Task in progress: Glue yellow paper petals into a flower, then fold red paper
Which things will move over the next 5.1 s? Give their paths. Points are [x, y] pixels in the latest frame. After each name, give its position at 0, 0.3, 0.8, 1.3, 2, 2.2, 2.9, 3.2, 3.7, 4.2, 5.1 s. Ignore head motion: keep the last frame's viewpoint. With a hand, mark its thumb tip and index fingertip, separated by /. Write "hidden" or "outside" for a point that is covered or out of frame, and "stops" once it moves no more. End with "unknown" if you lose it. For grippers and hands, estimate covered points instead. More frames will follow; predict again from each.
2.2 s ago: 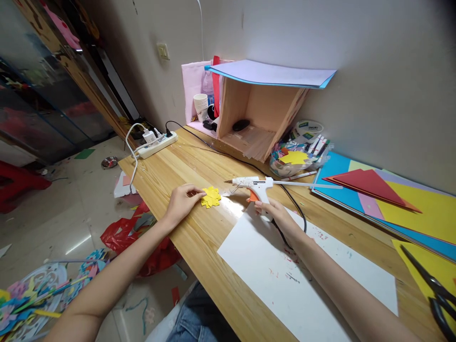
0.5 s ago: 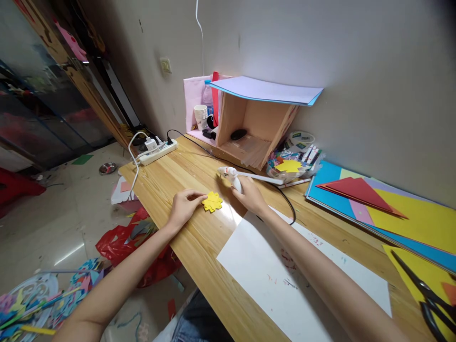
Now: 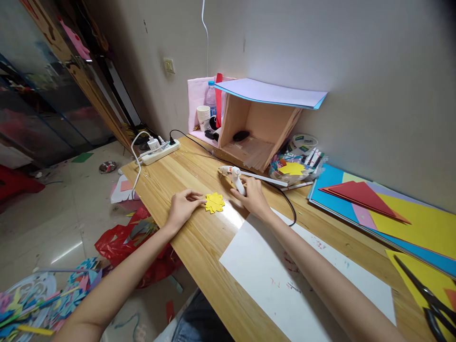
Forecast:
layered yellow paper flower: [214, 202] [213, 202] [210, 210] [261, 220] [345, 243] [340, 246] [335, 244] [336, 245] [338, 246] [341, 245] [358, 250]
left hand: [205, 200]/[202, 196] [204, 198]/[202, 192] [165, 171]/[164, 168] [242, 212]/[238, 209] [346, 251]/[323, 250] [341, 252]/[320, 249] [327, 246]/[315, 247] [324, 246]/[315, 247] [325, 244]/[322, 241] [328, 241]/[324, 234] [317, 221]/[314, 219]
right hand: [238, 188]/[241, 184] [227, 202]/[222, 201] [213, 208]/[210, 200] [267, 217]/[264, 218] [357, 249]/[354, 254] [345, 250]/[344, 251] [343, 250]/[343, 257] [343, 252]/[343, 258] [347, 252]/[347, 260] [350, 251]/[344, 253] [359, 250]/[346, 242]

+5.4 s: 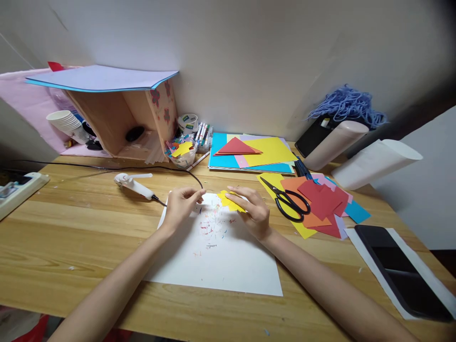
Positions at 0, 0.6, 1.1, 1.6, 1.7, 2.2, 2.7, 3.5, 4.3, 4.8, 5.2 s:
layered yellow paper flower: [232, 200] [220, 201] [220, 204] [220, 205] [219, 205] [219, 206] [214, 201] [217, 205] [217, 200] [220, 198] [220, 198]
left hand: [207, 192]/[206, 197] [220, 205]/[222, 207] [221, 205]/[219, 210] [220, 204]/[217, 211] [220, 204]/[217, 211] [221, 204]/[220, 207] [218, 199]/[217, 200] [223, 209]/[221, 203] [219, 203]/[219, 200] [213, 195]/[214, 199] [209, 195]/[213, 197]
right hand: [236, 204]/[226, 197] [229, 200]/[226, 184] [228, 197]/[226, 198] [226, 198]/[224, 199] [226, 199]/[224, 200] [225, 202]/[225, 203] [223, 206]/[224, 211] [224, 201]/[225, 203] [223, 202]/[224, 203] [226, 197]/[225, 198] [226, 197]/[226, 198]

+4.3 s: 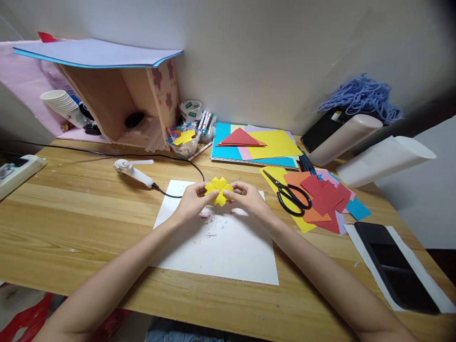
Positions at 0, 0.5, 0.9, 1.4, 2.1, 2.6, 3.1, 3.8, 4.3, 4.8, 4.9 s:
layered yellow paper flower: [219, 191] [222, 188] [222, 189] [259, 165] [244, 177] [242, 179] [239, 181] [128, 228] [99, 220] [107, 218] [109, 217]
left hand: [222, 193]/[221, 191] [215, 185]/[216, 189] [211, 185]/[215, 187] [209, 191]/[209, 190] [185, 111]/[191, 116] [183, 127]/[179, 130] [175, 119]/[183, 119] [100, 211]/[118, 204] [97, 221]/[91, 207] [105, 224]/[104, 215] [103, 225]/[105, 216]
right hand: [225, 192]/[226, 194] [229, 188]/[227, 189] [229, 188]/[228, 189] [263, 166]/[263, 162] [250, 176]/[246, 172] [248, 178]/[246, 174] [246, 180]/[242, 176] [136, 221]/[148, 224] [124, 196]/[133, 194] [133, 191]/[139, 178] [133, 188]/[135, 181]

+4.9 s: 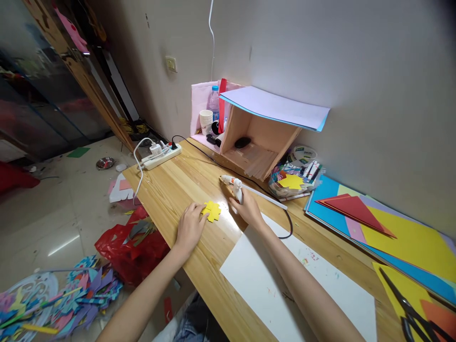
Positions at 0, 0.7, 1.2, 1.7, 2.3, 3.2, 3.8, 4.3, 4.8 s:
white hot glue gun: [236, 186] [248, 201] [241, 208] [236, 205] [235, 204] [236, 203] [244, 203] [257, 201] [257, 200]
right hand: [232, 198]/[234, 193] [245, 213]/[247, 223] [239, 220]/[243, 230] [235, 218]/[238, 229] [234, 217]/[238, 228] [235, 213]/[235, 219] [242, 214]/[240, 220] [256, 208]/[252, 220] [255, 209]/[255, 225]

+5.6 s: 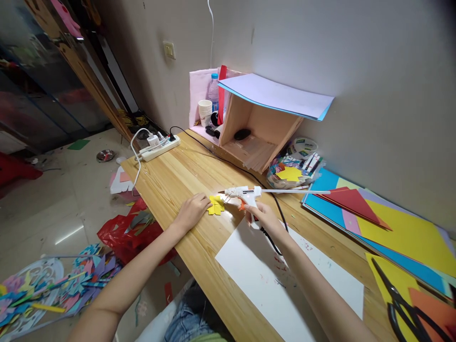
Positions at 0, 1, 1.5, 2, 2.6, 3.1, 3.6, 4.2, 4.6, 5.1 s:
white hot glue gun: [247, 196] [238, 199] [237, 199] [235, 197] [235, 196] [243, 199] [256, 196] stops
left hand: [212, 204]/[210, 207] [209, 200]/[209, 203] [208, 200]/[210, 204] [208, 200]/[210, 203] [210, 202]/[210, 203] [213, 201]/[210, 202] [212, 201]/[211, 199] [213, 198]/[206, 193] [214, 201]/[208, 193] [212, 201]/[214, 200]
right hand: [243, 205]/[247, 220] [235, 211]/[239, 224] [234, 210]/[239, 222] [233, 208]/[238, 219] [233, 207]/[239, 217] [239, 211]/[241, 220] [252, 205]/[249, 217] [254, 204]/[252, 219] [254, 205]/[246, 214] [251, 205]/[252, 222]

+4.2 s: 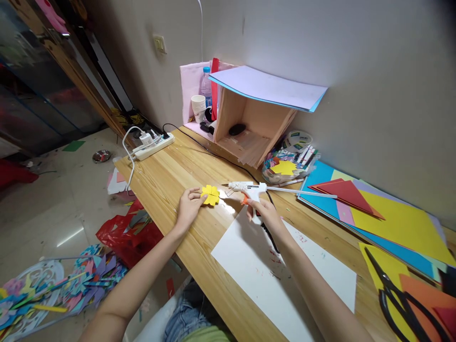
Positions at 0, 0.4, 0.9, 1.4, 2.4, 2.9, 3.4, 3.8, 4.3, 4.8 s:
white hot glue gun: [251, 191] [250, 192] [249, 192] [243, 196] [232, 192] [228, 191] [228, 189] [234, 191] [251, 191] [252, 190]
left hand: [208, 195]/[201, 190] [209, 198]/[203, 190] [207, 198]/[209, 197] [207, 196]/[209, 198] [205, 194]/[206, 197] [206, 194]/[207, 197] [206, 196]/[207, 197] [209, 195]/[207, 197] [209, 194]/[209, 190] [215, 202]/[208, 204]
right hand: [248, 199]/[246, 214] [247, 200]/[241, 210] [245, 201]/[246, 217] [238, 205]/[237, 213] [229, 201]/[234, 214] [226, 199]/[231, 208] [226, 198]/[230, 208] [231, 200]/[233, 210] [248, 197]/[243, 207] [248, 197]/[250, 215]

